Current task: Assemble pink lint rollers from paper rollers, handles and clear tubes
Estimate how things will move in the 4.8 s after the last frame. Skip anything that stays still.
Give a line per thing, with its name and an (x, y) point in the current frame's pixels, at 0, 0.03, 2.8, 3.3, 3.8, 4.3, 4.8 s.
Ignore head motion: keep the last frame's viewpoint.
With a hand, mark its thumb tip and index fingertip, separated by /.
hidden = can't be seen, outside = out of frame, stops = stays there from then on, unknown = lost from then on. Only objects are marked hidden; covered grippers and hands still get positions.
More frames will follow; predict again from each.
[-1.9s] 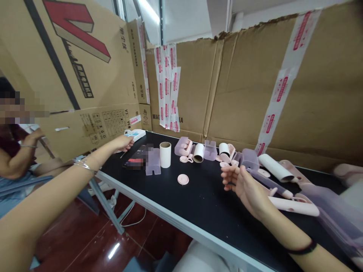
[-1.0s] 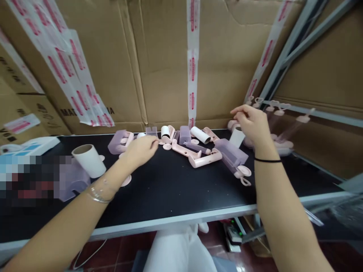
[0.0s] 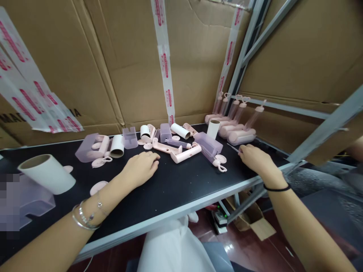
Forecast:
left hand: (157, 161)/(158, 160) (157, 162)/(158, 160) outside/(29, 122) (22, 138)/(48, 135) (26, 137)/(51, 135) (36, 137)/(56, 135) (44, 138)/(60, 135)
right hand: (240, 153)/(239, 154) (239, 152)/(239, 152) outside outside/(171, 271) outside outside/(167, 261) outside/(163, 255)

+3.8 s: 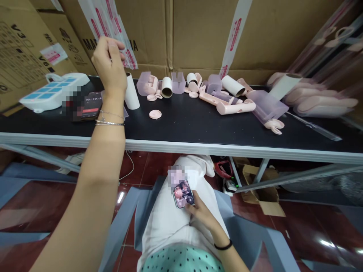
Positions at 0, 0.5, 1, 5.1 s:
left hand: (109, 42)/(122, 49) (115, 45)/(125, 51) (119, 49)/(127, 52) (122, 59)/(128, 55)
right hand: (186, 202)/(186, 193) (187, 189)/(187, 180) (183, 190)/(185, 176) (208, 184)/(212, 181)

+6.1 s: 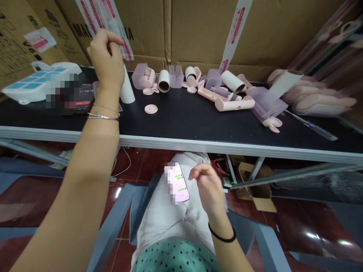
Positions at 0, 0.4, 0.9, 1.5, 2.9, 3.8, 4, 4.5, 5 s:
smartphone: (178, 184) (175, 183) (177, 183) (176, 183) (177, 183) (177, 183) (177, 183) (177, 183) (173, 178)
left hand: (113, 49)/(121, 43) (113, 47)/(124, 44) (114, 47)/(123, 44) (117, 44)/(123, 44) (109, 45)/(116, 38) (121, 49)/(117, 42) (116, 54)/(115, 39) (109, 55)/(110, 35) (110, 55)/(109, 34)
right hand: (201, 174)/(194, 174) (175, 194)/(182, 174) (182, 191)/(183, 176) (183, 182)/(182, 177) (183, 196)/(184, 175) (184, 196)/(184, 176) (184, 196)/(184, 176) (179, 193)/(183, 176) (173, 191)/(180, 173)

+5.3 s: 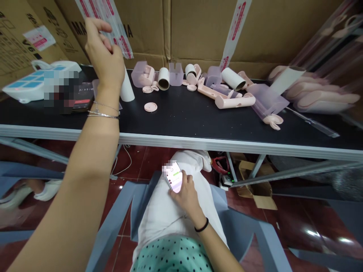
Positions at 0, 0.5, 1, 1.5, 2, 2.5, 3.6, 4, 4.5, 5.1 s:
smartphone: (174, 177) (173, 176) (172, 207) (196, 198) hidden hidden hidden hidden hidden hidden
left hand: (110, 53)/(108, 32) (107, 54)/(102, 44) (114, 57)/(112, 40) (134, 47)/(135, 28) (203, 56)/(207, 55) (194, 72)/(196, 71) (200, 104)/(201, 105) stops
right hand: (173, 190)/(182, 171) (173, 189)/(183, 171) (186, 220)/(175, 193) (251, 170)/(257, 179) outside (301, 42)/(293, 41) (362, 55)/outside outside outside (279, 76)/(309, 56)

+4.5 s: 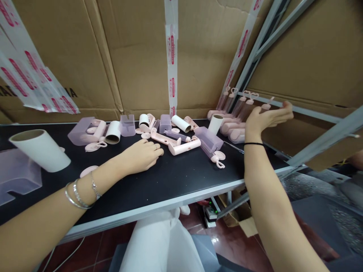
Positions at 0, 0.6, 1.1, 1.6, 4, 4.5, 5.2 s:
white paper roller: (40, 150) (40, 150) (40, 150) (40, 150) (68, 139) (119, 147) (118, 148)
round pink end cap: (88, 171) (88, 171) (88, 171) (88, 171) (88, 171) (88, 171) (97, 169)
translucent purple roller cover: (209, 140) (209, 140) (206, 139) (209, 128) (209, 144) stops
left hand: (156, 156)/(159, 157) (156, 157)/(158, 156) (155, 157)/(159, 156) (156, 158)/(159, 156) (81, 133)/(69, 123) (128, 150)/(129, 131) (103, 170)/(105, 168)
right hand: (257, 115)/(282, 104) (212, 124)/(224, 110) (201, 136)/(207, 132) (206, 127)/(212, 119) unknown

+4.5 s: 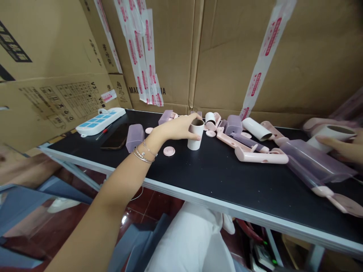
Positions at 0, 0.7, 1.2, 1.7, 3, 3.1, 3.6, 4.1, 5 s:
white paper roller: (196, 134) (196, 135) (225, 121) (240, 112) (229, 124) (228, 125) (244, 118) (238, 122) (211, 133)
round pink end cap: (169, 151) (174, 147) (202, 135) (210, 120) (212, 128) (212, 129) (227, 130) (223, 134) hidden
round pink end cap: (149, 130) (149, 130) (149, 130) (149, 130) (149, 130) (149, 130) hidden hidden (188, 124)
left hand: (200, 139)/(202, 122) (178, 149)/(178, 148) (206, 143)/(201, 141) (219, 129)/(214, 114) (227, 142)/(209, 109) (227, 144)/(208, 110) (188, 103)/(182, 95) (165, 136)/(158, 134) (190, 128)/(199, 121)
right hand: (312, 140)/(333, 145) (189, 137)/(196, 122) (216, 126)/(224, 116) (235, 113)/(240, 112) (227, 121)/(225, 115) (226, 122)/(223, 117) (243, 112)/(236, 114) (237, 117)/(232, 116) (211, 140)/(207, 125)

